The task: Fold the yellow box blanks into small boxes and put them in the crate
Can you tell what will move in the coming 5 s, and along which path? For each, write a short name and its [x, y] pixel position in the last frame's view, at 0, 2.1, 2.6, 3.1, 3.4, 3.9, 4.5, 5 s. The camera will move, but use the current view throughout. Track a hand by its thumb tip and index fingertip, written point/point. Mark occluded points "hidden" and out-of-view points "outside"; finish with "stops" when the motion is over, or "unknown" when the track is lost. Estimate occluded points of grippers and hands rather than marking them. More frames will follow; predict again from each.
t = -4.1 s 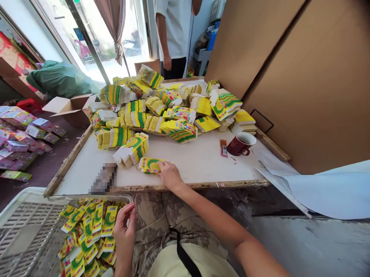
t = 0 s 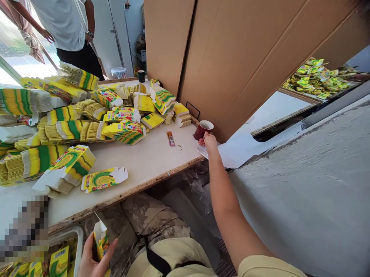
yellow box blank: [102, 242] hidden hidden [100, 241] [101, 245] [116, 242] [112, 235] [113, 244]

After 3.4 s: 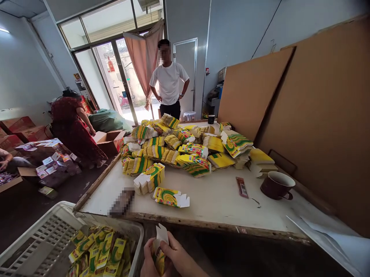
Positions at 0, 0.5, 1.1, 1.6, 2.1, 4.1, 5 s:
yellow box blank: [160, 249] [172, 258] [168, 249] [167, 258] [174, 267] hidden hidden
small stack of yellow box blanks: [171, 198] [171, 198] [171, 198] [171, 198] [171, 198] [166, 199] [183, 206]
left hand: [166, 256]/[154, 240] [173, 270]/[167, 248] [171, 265]/[165, 240] outside/[165, 249] outside/[174, 255] outside outside
right hand: [159, 242]/[156, 237] [168, 263]/[162, 262] [164, 265]/[164, 237] [175, 260]/[166, 245] outside/[176, 265] [169, 209]/[165, 190] [191, 211]/[188, 206]

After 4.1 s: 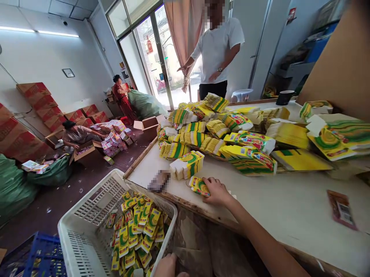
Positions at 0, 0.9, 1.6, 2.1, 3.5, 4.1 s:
yellow box blank: hidden hidden hidden [228, 195] [224, 224] [223, 215]
small stack of yellow box blanks: [202, 187] [224, 201] [219, 206] [221, 202] [232, 206] [232, 206]
left hand: outside/[181, 262] outside/[182, 264] [215, 229]/[214, 214] [214, 197]/[213, 194] [198, 208]/[217, 207] [211, 211]/[217, 214]
right hand: [205, 199]/[201, 178] [235, 209]/[231, 202] [231, 211]/[233, 200] [235, 203]/[242, 197] [226, 230]/[222, 220] [229, 229]/[227, 229]

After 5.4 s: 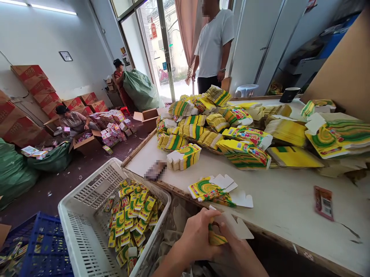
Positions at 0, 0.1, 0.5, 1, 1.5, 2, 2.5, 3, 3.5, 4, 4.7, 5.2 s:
yellow box blank: [221, 230] [221, 230] [210, 228] [206, 225] [206, 227] [157, 203] [139, 209] hidden hidden hidden hidden hidden
small stack of yellow box blanks: [217, 192] [217, 192] [217, 192] [217, 192] [217, 192] [219, 194] [214, 190] [213, 187] [213, 185] [212, 190] [217, 188] [222, 190]
left hand: [221, 249]/[219, 217] [220, 248]/[218, 219] [211, 238]/[210, 213] [208, 243]/[206, 216] [202, 243]/[203, 214] [160, 216]/[159, 196] [215, 242]/[212, 216] [212, 244]/[212, 227] [220, 249]/[219, 231] [226, 218]/[217, 187] [212, 201]/[209, 184] [215, 204]/[219, 182]

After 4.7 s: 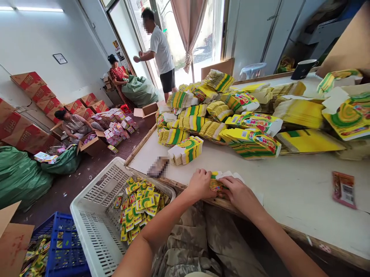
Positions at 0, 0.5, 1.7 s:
left hand: [217, 195]/[213, 177] [219, 198]/[222, 175] [219, 184]/[213, 170]
right hand: [225, 188]/[216, 182] [231, 190]/[219, 182] [233, 188]/[232, 180]

